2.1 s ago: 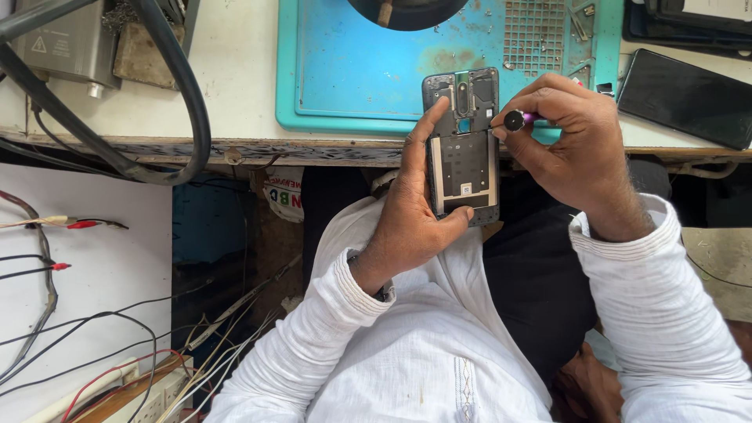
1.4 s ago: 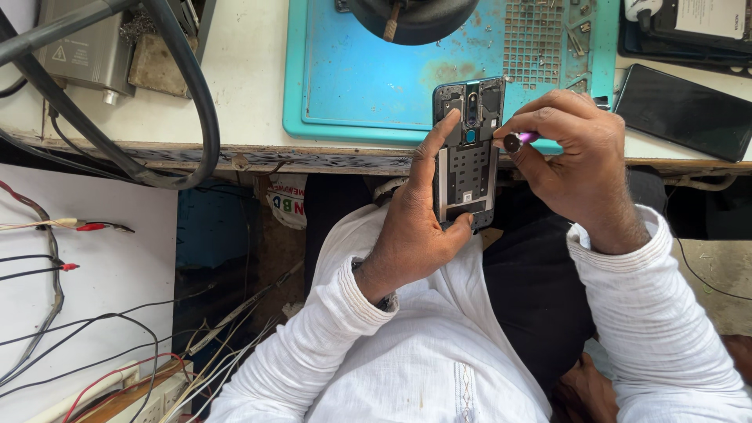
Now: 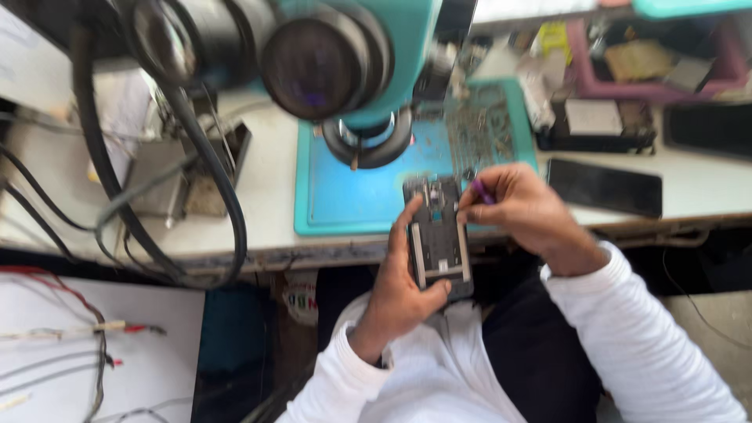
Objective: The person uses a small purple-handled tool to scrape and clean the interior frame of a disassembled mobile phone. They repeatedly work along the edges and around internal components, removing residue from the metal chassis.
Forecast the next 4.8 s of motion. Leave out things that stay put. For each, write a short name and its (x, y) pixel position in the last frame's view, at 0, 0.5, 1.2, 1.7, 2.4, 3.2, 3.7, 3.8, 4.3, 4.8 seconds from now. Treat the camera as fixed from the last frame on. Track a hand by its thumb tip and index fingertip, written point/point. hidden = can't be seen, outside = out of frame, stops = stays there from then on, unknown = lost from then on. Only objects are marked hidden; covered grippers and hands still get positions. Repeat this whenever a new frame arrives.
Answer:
small purple-handled screwdriver: (485, 195) (485, 179) (484, 172) (478, 186) (472, 176) (473, 180) (477, 179) (470, 181) (483, 154) (453, 134)
right hand: (460, 221)/(459, 215) (463, 206)/(465, 195) (476, 174)/(508, 148) (472, 187)/(507, 168) (456, 195)/(493, 161) (465, 180)/(494, 159) (459, 187)/(494, 158) (458, 188)/(490, 159) (476, 160)/(499, 126) (448, 140)/(450, 132)

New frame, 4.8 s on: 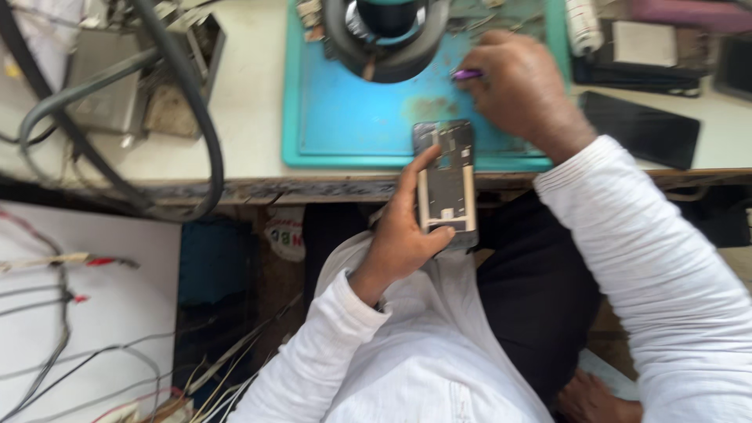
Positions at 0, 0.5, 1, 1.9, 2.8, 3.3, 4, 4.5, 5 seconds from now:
small purple-handled screwdriver: (470, 74) (496, 116) (486, 138) (471, 146) (486, 116) (487, 118) (501, 130) (498, 134) (489, 123)
right hand: (464, 81)/(467, 72) (481, 120)/(483, 111) (466, 148)/(468, 138) (466, 149)/(468, 137) (459, 144)/(474, 121) (461, 143)/(475, 120) (488, 132)/(531, 112) (481, 140)/(528, 122) (478, 135)/(520, 104)

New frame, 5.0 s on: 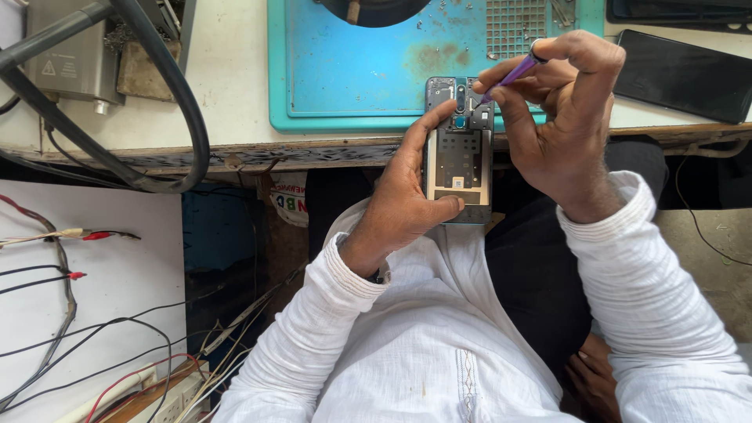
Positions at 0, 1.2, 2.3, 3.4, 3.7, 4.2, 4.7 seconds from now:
disassembled mobile phone: (458, 150) (461, 150) (461, 151) (415, 192) (423, 201) (430, 189) (434, 174)
small purple-handled screwdriver: (508, 79) (514, 66) (511, 69) (561, 146) outside (514, 34) (525, 93)
left hand: (461, 205)/(454, 103) (462, 203)/(455, 102) (462, 205)/(461, 105) (424, 202)/(408, 133) (433, 211)/(410, 136) (442, 202)/(422, 128) (448, 191)/(429, 111)
right hand: (493, 94)/(548, 54) (475, 91)/(552, 34) (500, 76)/(553, 44) (505, 156)/(520, 145) outside outside/(485, 19) (494, 104)/(505, 107)

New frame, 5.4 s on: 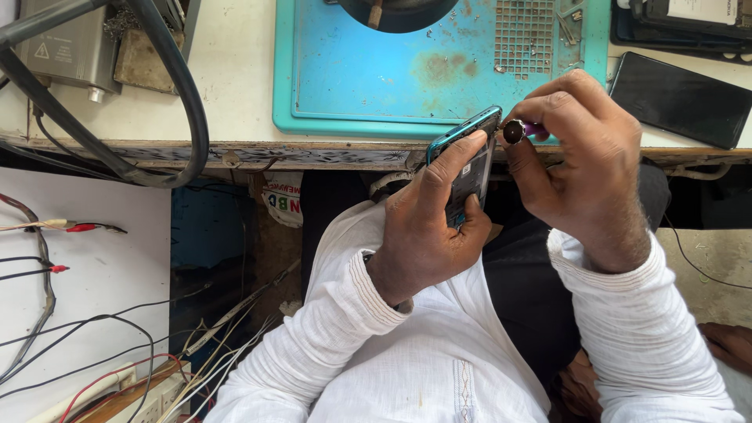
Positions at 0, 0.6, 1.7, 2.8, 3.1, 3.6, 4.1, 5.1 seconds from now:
small purple-handled screwdriver: (529, 129) (548, 79) (548, 86) (547, 69) (538, 76) (547, 79) (541, 76) (563, 9)
left hand: (470, 196)/(473, 138) (475, 189)/(462, 104) (477, 173)/(465, 102) (481, 171)/(467, 99) (480, 172)/(468, 102) (478, 172)/(466, 100) (478, 173)/(468, 102) (472, 187)/(458, 99)
right hand: (503, 122)/(515, 114) (500, 108)/(514, 88) (519, 90)/(595, 63) (515, 82)/(596, 44) (511, 82)/(593, 42) (524, 78)/(596, 50) (512, 85)/(589, 48) (558, 36)/(552, 25)

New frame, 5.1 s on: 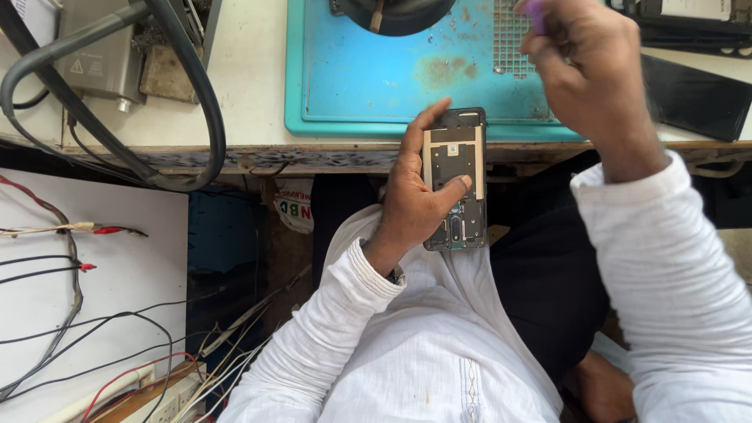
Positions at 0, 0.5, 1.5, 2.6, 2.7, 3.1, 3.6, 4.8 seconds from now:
disassembled mobile phone: (455, 179) (446, 183) (461, 175) (466, 187) (469, 190) (465, 171) (467, 169) (463, 175)
small purple-handled screwdriver: (536, 16) (486, 74) (510, 173) (508, 183) (517, 171) (519, 95) (512, 84) (525, 91)
left hand: (464, 181)/(446, 100) (457, 187)/(422, 110) (469, 189)/(433, 102) (477, 193)/(445, 109) (481, 190)/(449, 103) (478, 170)/(441, 89) (478, 172)/(440, 87) (478, 171)/(461, 99)
right hand: (534, 40)/(527, 30) (489, 68)/(487, 60) (473, 134)/(484, 129) (488, 149)/(494, 132) (494, 145)/(498, 131) (480, 116)/(486, 100) (484, 106)/(484, 97) (507, 96)/(568, 65)

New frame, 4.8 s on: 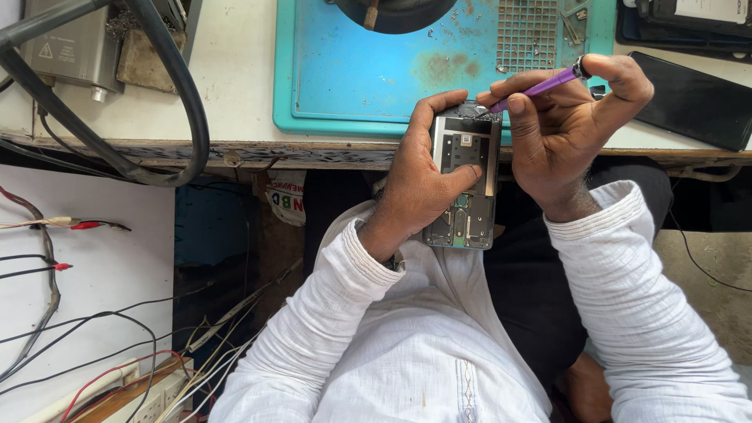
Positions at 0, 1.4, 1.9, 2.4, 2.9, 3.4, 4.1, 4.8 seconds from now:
disassembled mobile phone: (463, 175) (467, 178) (470, 175) (464, 175) (462, 177) (460, 176) (447, 189) (470, 192)
small purple-handled screwdriver: (532, 90) (511, 81) (524, 81) (512, 83) (502, 84) (544, 29) (481, 39) (504, 124)
left hand: (479, 171)/(463, 95) (484, 173)/(473, 93) (484, 174)/(472, 96) (481, 169)/(467, 92) (478, 174)/(464, 98) (472, 176)/(447, 85) (450, 175)/(437, 125) (478, 158)/(479, 145)
right hand: (513, 94)/(580, 64) (494, 80)/(561, 41) (493, 77)/(552, 43) (477, 91)/(548, 50) (476, 94)/(538, 56) (514, 55)/outside (463, 49)/(473, 44) (478, 112)/(485, 111)

